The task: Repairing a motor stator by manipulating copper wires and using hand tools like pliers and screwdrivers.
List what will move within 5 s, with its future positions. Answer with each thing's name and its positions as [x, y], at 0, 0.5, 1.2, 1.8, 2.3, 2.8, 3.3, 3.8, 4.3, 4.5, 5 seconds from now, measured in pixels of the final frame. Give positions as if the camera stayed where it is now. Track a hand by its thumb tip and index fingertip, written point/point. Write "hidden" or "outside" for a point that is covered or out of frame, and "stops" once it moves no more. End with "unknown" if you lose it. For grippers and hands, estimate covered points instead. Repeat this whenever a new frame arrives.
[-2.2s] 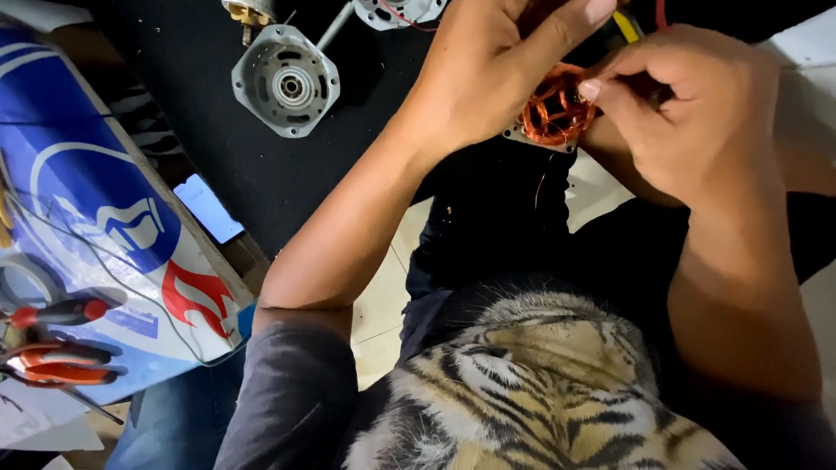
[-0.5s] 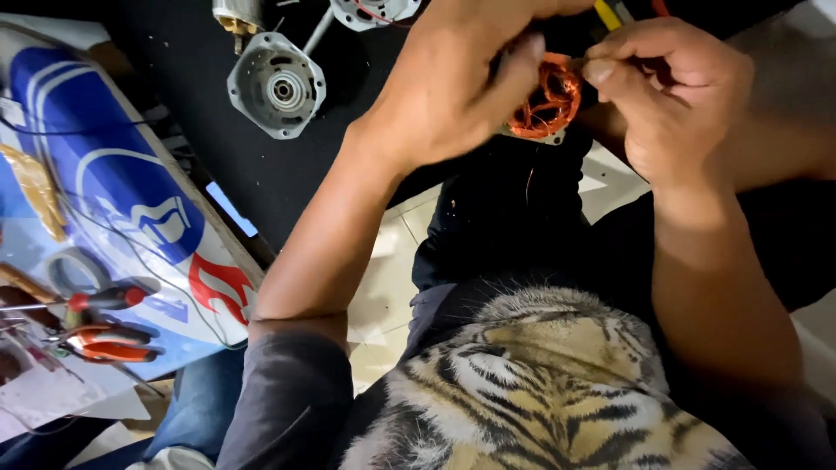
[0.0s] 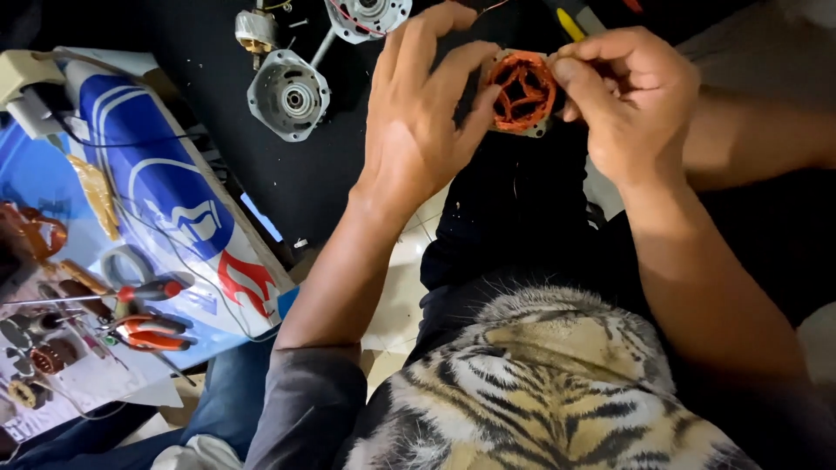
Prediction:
stator with copper windings: [520, 93] [522, 94] [523, 98] [520, 105] [496, 91] [496, 111] [486, 101] [500, 98] stops
thin copper wire strand: [549, 57] [544, 63] [542, 65] [536, 71] hidden hidden hidden hidden hidden hidden hidden
left hand: [492, 88]/[490, 49] [499, 81]/[508, 58] [503, 76]/[505, 65] [501, 80]/[510, 70] [448, 18]/[479, 46] unknown
right hand: [562, 65]/[573, 56] [559, 71]/[573, 64] [556, 73]/[570, 69] [542, 77]/[547, 63] [521, 71]/[522, 65] [510, 46]/[513, 58] [524, 15]/[513, 12] [524, 7]/[512, 8] [532, 36]/[524, 37] [567, 29]/[563, 28] [580, 11]/[574, 13]

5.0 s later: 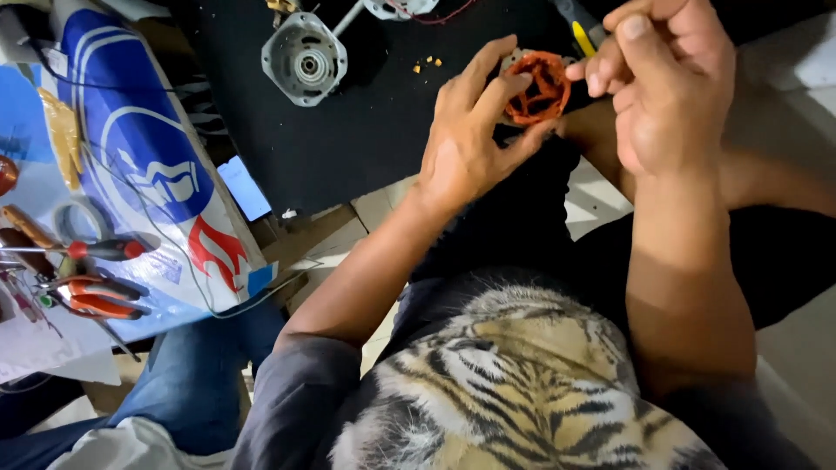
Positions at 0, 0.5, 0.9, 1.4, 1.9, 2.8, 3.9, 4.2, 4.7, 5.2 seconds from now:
stator with copper windings: [534, 89] [537, 90] [535, 87] [550, 104] [554, 94] [546, 97] [554, 113] [558, 111] [557, 98] [554, 100]
thin copper wire strand: hidden hidden hidden hidden hidden [607, 118] [597, 57] [595, 54] [597, 63] [598, 83]
left hand: [555, 127]/[526, 74] [552, 128]/[525, 63] [552, 122]/[540, 61] [545, 88]/[547, 75] [545, 80]/[549, 66] [541, 68]/[542, 55] [589, 132]/[600, 96] [580, 119]/[591, 104] [560, 115]/[564, 105] [567, 100]/[569, 100]
right hand: [631, 23]/[625, 25] [641, 20]/[635, 22] [636, 22]/[628, 17] outside [703, 28]/[721, 11] [657, 135]/[651, 124] [636, 49]/[653, 40] [633, 50]/[641, 43] [618, 67]/[635, 56] [613, 68]/[634, 52]

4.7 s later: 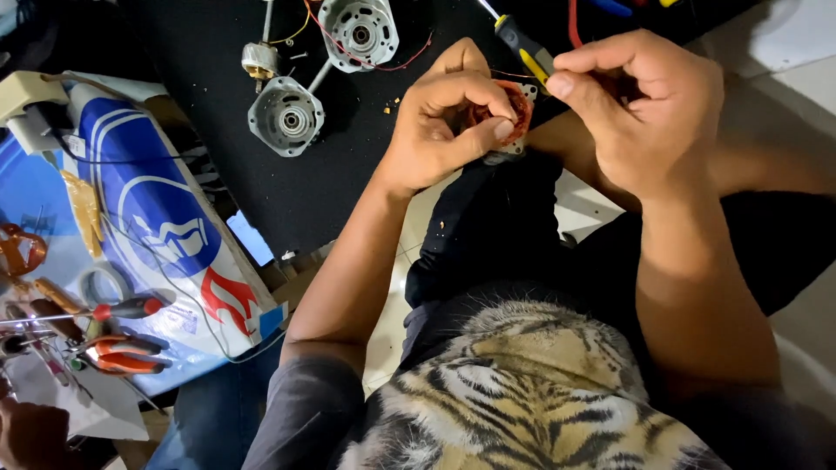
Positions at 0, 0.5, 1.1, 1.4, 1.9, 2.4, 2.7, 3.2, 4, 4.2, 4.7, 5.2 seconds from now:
stator with copper windings: [500, 117] [498, 119] [479, 118] [475, 115] [477, 124] [475, 128] [474, 127] [480, 126] [482, 133] [481, 132] [481, 122] [468, 115]
thin copper wire strand: [536, 78] [536, 97] [525, 98] [509, 103] [519, 110] [524, 113] [524, 121] [543, 109] [535, 114] [533, 114] [539, 70] [503, 79]
left hand: [507, 132]/[507, 123] [511, 118]/[511, 117] [504, 100]/[507, 98] [493, 101]/[496, 104] [488, 108]/[491, 108] [485, 114]/[488, 116] [489, 109]/[492, 112] [499, 142]/[506, 112] [508, 139]/[507, 120] [509, 138]/[507, 119] [500, 138]/[486, 103] [462, 44]/[468, 27]
right hand: [556, 79]/[568, 66] [547, 81]/[562, 65] [552, 110]/[549, 73] [525, 111]/[530, 105] [550, 101]/[548, 90] [564, 99]/[560, 94] [560, 97]/[558, 95] [576, 89]/[573, 87] [565, 88]/[567, 89] [565, 86]/[569, 82] [566, 79]/[576, 74] [539, 95]/[544, 89]

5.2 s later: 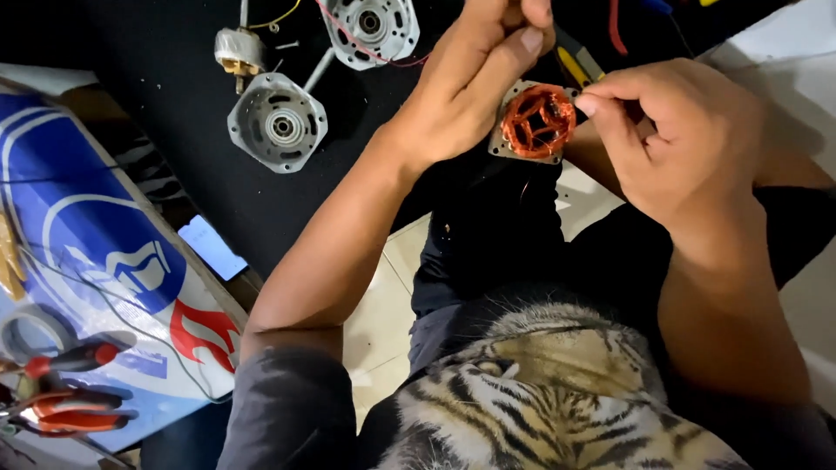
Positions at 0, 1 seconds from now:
left hand: [533, 42]/[549, 23] [532, 46]/[546, 46]
right hand: [590, 97]/[600, 92] [572, 96]/[578, 86]

